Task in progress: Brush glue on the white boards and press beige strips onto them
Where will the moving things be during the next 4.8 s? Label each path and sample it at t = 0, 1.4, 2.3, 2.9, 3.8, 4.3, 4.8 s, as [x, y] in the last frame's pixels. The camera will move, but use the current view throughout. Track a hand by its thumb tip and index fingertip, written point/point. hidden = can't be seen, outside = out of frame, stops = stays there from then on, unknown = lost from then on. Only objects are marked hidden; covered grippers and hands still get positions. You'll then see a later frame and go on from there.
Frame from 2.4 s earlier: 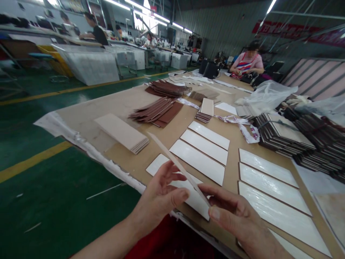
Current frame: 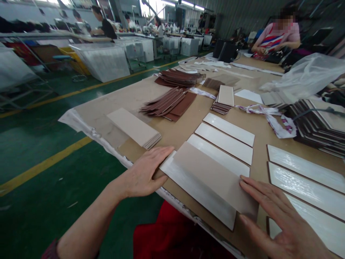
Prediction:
beige strip: [215, 179] [210, 189] [205, 189] [204, 189] [197, 186] [196, 185] [199, 188]
white board: [197, 191] [199, 201] [198, 201] [199, 202] [192, 193] [192, 194] [194, 192]
left hand: [166, 174]/[177, 149] [166, 182]/[179, 154] [168, 179]/[178, 157] [167, 179]/[179, 162] [171, 182]/[179, 164] [170, 179]/[180, 164] [176, 196]/[184, 179]
right hand: [244, 212]/[241, 184] [246, 219]/[236, 188] [240, 221]/[229, 190] [237, 219]/[226, 189] [237, 227]/[226, 197] [233, 228]/[224, 198] [224, 233]/[218, 203]

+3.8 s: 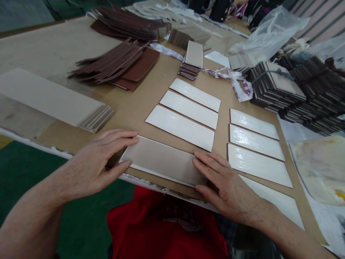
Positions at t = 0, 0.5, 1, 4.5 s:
beige strip: [163, 160] [164, 159] [169, 163] [200, 30]
left hand: [132, 163]/[141, 141] [130, 160]/[141, 142] [140, 176]/[148, 157] unknown
right hand: [201, 185]/[193, 163] [198, 187]/[191, 164] [191, 193]/[186, 170] [204, 69]/[202, 57]

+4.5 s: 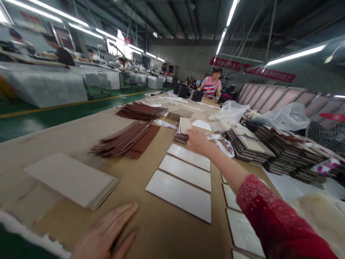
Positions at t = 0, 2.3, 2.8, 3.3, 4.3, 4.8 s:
beige strip: [69, 178] [78, 172] [146, 251] [209, 209] [177, 225] [173, 226]
white board: [179, 195] [179, 195] [177, 211] [174, 230] [175, 248] [174, 247]

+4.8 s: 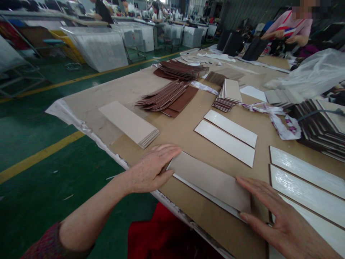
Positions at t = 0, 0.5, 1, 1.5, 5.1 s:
beige strip: [209, 179] [203, 179] [202, 179] [204, 180] [236, 87]
white board: [205, 194] [198, 187] [198, 183] [200, 183] hidden
left hand: [172, 172]/[184, 151] [173, 172]/[183, 158] [173, 173]/[184, 159] [183, 185]/[192, 174] [167, 176]/[175, 154]
right hand: [244, 209]/[238, 180] [242, 216]/[235, 188] [243, 221]/[234, 192] [224, 226]/[223, 189] [244, 112]/[250, 103]

